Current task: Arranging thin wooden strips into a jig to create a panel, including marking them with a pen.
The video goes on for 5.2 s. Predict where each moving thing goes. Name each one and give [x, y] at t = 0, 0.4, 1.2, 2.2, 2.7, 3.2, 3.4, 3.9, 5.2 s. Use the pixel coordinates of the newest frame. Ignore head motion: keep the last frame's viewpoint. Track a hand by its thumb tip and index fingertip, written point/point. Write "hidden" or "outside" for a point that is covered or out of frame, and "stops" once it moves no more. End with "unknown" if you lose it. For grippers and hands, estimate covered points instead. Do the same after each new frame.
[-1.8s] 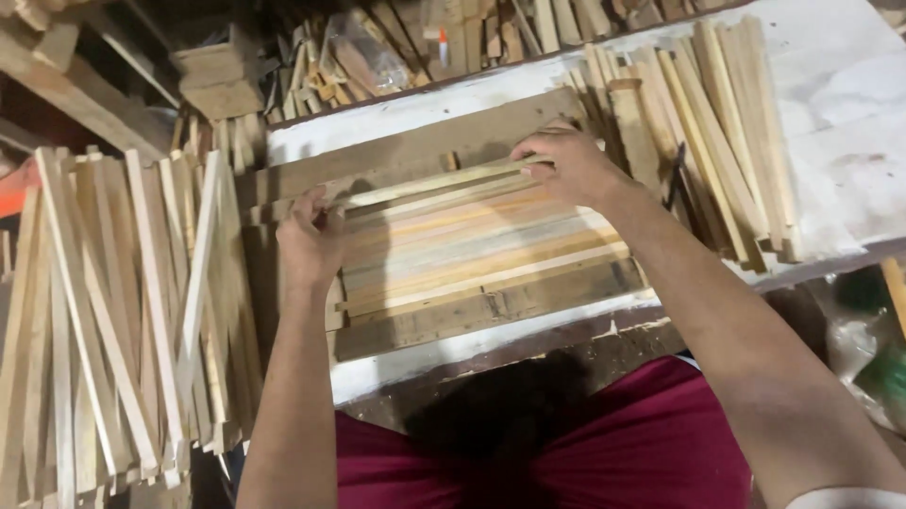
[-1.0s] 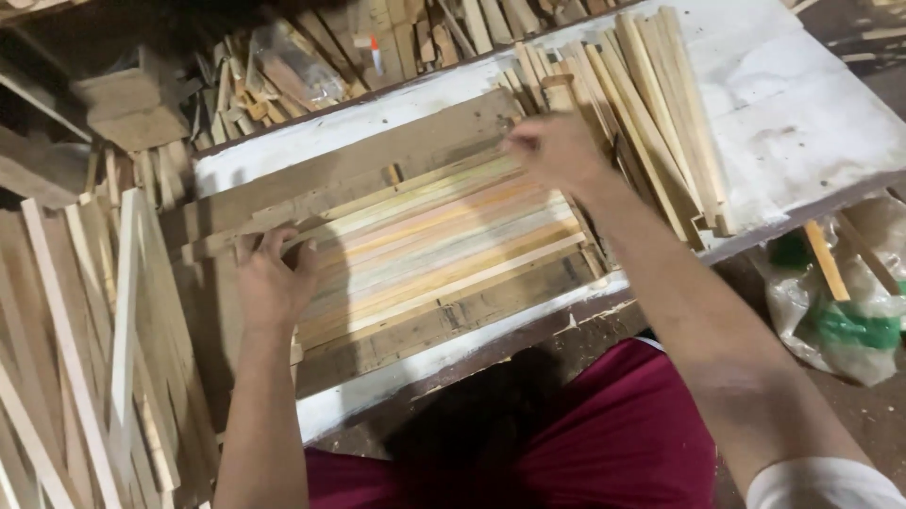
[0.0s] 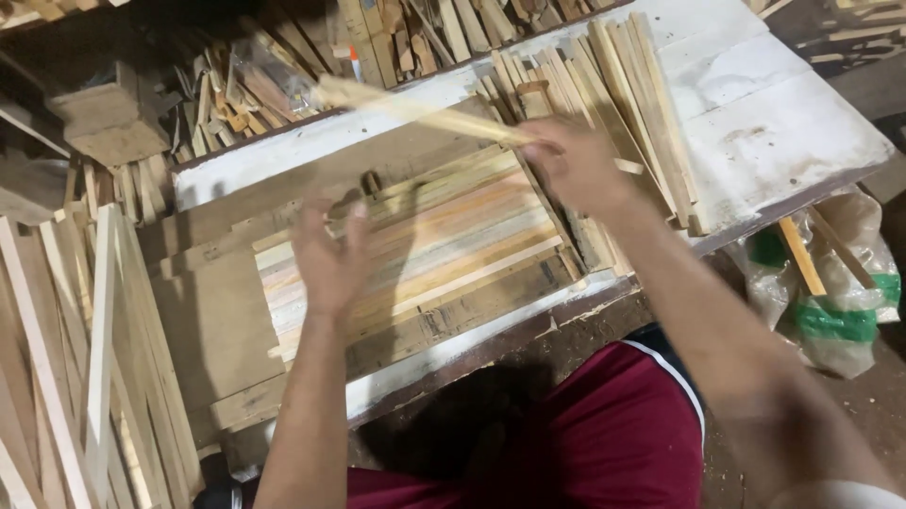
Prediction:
yellow wooden strip: [474, 126] [355, 185] [483, 115] [373, 195] [590, 77] [586, 144] stops
black pen: [584, 175] [584, 175] [584, 175] [584, 175] [584, 175] [587, 170] [599, 170] [575, 172] [398, 294]
flat wooden straightedge with end block: [569, 184] [569, 184] [569, 184] [569, 184] [569, 184] [569, 184] [569, 184] [550, 168] [343, 277]
left hand: [353, 211]/[325, 188] [231, 218]/[235, 218] [364, 229]/[366, 217] [280, 242]/[271, 220] [386, 234]/[352, 197] [390, 231]/[362, 202] [391, 230]/[364, 202] [392, 231]/[357, 199] [381, 224]/[352, 194]
right hand: [527, 147]/[519, 132] [412, 177]/[408, 165] [465, 133]/[458, 123] [442, 182]/[439, 167] [628, 120]/[625, 113] [581, 150]/[603, 155] [596, 156]/[612, 156] [565, 199]/[600, 195] [404, 301]/[435, 311]

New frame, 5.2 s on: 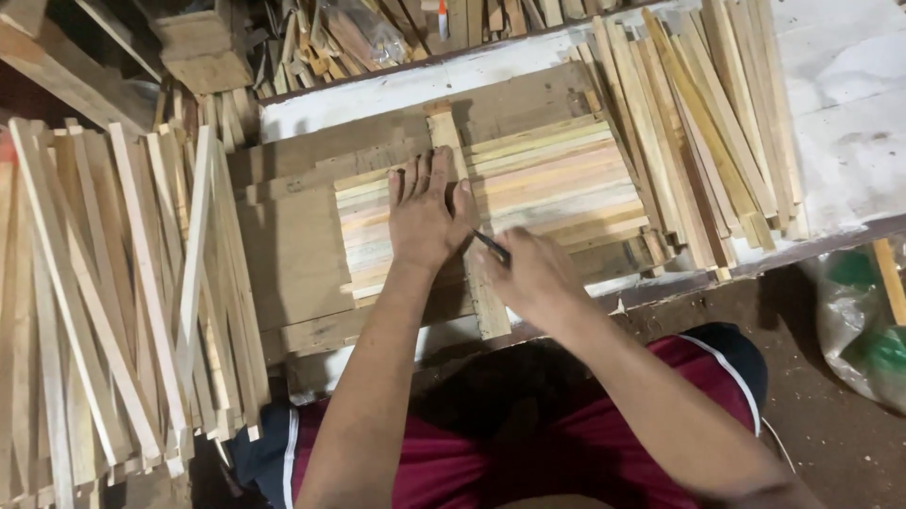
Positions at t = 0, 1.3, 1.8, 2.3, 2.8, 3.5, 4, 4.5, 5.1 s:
black pen: [498, 250] [527, 307] [529, 304] [571, 250] [519, 329] [513, 331] [571, 200] [487, 151] [521, 262]
flat wooden straightedge with end block: [469, 219] [465, 205] [461, 209] [461, 217] [472, 204] [472, 200] [463, 209] stops
right hand: [478, 264]/[503, 280] [485, 308]/[494, 338] [516, 311]/[526, 315] [584, 230]/[557, 209] [476, 336]/[498, 298] [472, 335]/[489, 305] [533, 183]/[517, 192] [466, 147]/[456, 167] [494, 244]/[485, 265]

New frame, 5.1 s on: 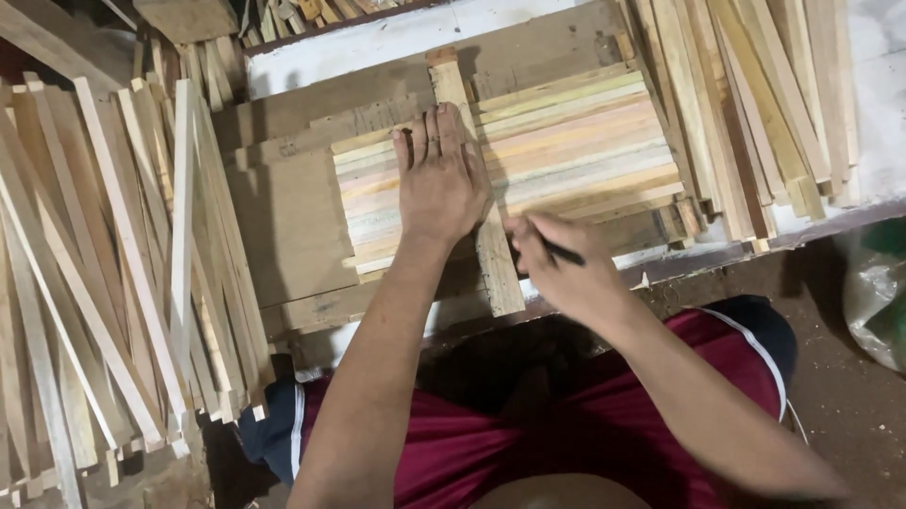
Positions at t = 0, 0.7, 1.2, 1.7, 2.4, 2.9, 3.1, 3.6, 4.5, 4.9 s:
black pen: [552, 247] [621, 218] [615, 288] [700, 258] [724, 74] [711, 87] [700, 83] [817, 181] [753, 126] [762, 97]
flat wooden straightedge with end block: [476, 182] [468, 186] [547, 163] [620, 147] [614, 147] [621, 146] [621, 148] [622, 148] [715, 120] [714, 117]
left hand: [469, 149]/[441, 107] [464, 151]/[439, 111] [549, 127]/[521, 77] [628, 116]/[597, 75] [629, 113]/[598, 67] [635, 111]/[603, 64] [635, 112]/[601, 71] [636, 112]/[605, 68] [339, 164]/[311, 167] [334, 146]/[318, 150]
right hand: [514, 219]/[503, 241] [571, 197]/[549, 262] [585, 286]/[577, 311] [669, 252]/[653, 280] [705, 56]/[684, 66] [694, 74]/[675, 103] [682, 75]/[661, 106] [793, 146]/[739, 192] [710, 149]/[747, 146] [746, 118]/[750, 108]

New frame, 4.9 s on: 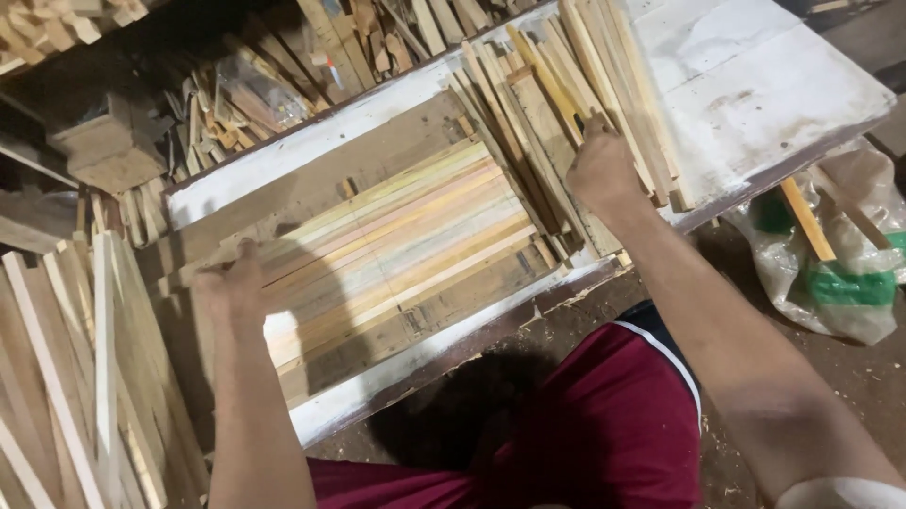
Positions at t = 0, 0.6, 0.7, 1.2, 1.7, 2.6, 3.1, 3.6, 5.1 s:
black pen: [583, 130] [520, 149] hidden hidden hidden hidden hidden hidden hidden
large bundle of wooden strips: [382, 239] [358, 257] [355, 256] [354, 264] [351, 275] outside outside outside outside
left hand: [246, 254]/[235, 260] [228, 275]/[232, 270] [225, 284]/[230, 279] [284, 304]/[264, 290] [307, 337]/[273, 306] [195, 468]/[140, 417] outside outside [228, 403]/[187, 383]
right hand: [580, 147]/[583, 138] [413, 245]/[399, 173] [414, 241]/[404, 184] [436, 266]/[426, 218] [445, 271]/[430, 236] outside/[73, 454] outside [28, 432]/[86, 374] [405, 322]/[419, 294]

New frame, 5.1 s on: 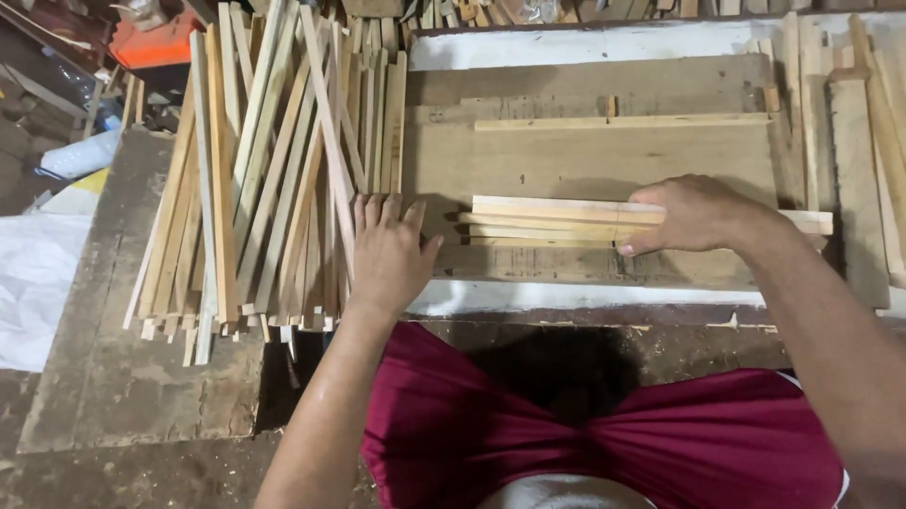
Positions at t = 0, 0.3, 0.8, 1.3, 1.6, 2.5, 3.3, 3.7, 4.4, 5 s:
yellow wooden strip: [885, 127] [885, 127] [885, 127] [885, 127] [885, 127] [885, 127] [885, 127] [885, 127] [885, 127] outside
small bundle of wooden strips: [637, 222] [625, 202] [344, 124] [307, 152] [311, 156] [297, 164] [309, 160] stops
pinkish wooden strip: [331, 141] [331, 141] [364, 153] [394, 163] [391, 194] [415, 194] [424, 188] stops
left hand: [438, 237]/[416, 202] [434, 226]/[420, 197] [387, 192]/[334, 148] [327, 212]/[285, 177] [344, 206]/[285, 175] [385, 208]/[312, 161] [395, 207]/[390, 208] [394, 198]/[387, 208] [433, 205]/[390, 198] [515, 191]/[493, 163]
right hand: [625, 252]/[646, 235] [639, 234]/[637, 217] [326, 126]/[345, 149] [371, 171]/[399, 161] [385, 191]/[390, 210] [418, 203]/[414, 189] [462, 212]/[451, 200] [477, 211]/[467, 194] [857, 143]/[857, 127] outside

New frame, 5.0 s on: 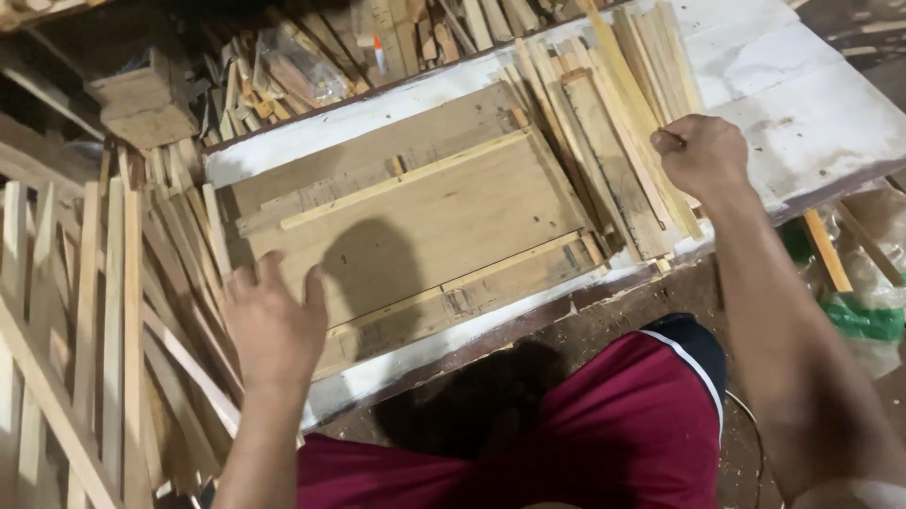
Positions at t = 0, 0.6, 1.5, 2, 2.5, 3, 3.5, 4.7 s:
yellow wooden strip: [640, 116] [411, 252] [444, 267] stops
pale cream wooden strip: hidden hidden [654, 122] [485, 130] [413, 264] [441, 257] stops
pale wooden strip: hidden hidden hidden hidden hidden [660, 99] [672, 82] [435, 249]
left hand: [319, 275]/[281, 259] [329, 280]/[324, 272] [411, 275]/[401, 282] [365, 241]/[334, 218] [309, 274]/[302, 285] [399, 268]/[389, 275] [423, 264]/[407, 268] [458, 246]/[446, 246]
right hand: [655, 145]/[656, 139] [493, 231]/[490, 221] [654, 161]/[670, 161] [576, 175]/[569, 157] [485, 229]/[487, 227] [656, 137]/[685, 122] [689, 131]/[696, 128] [664, 132]/[667, 124]

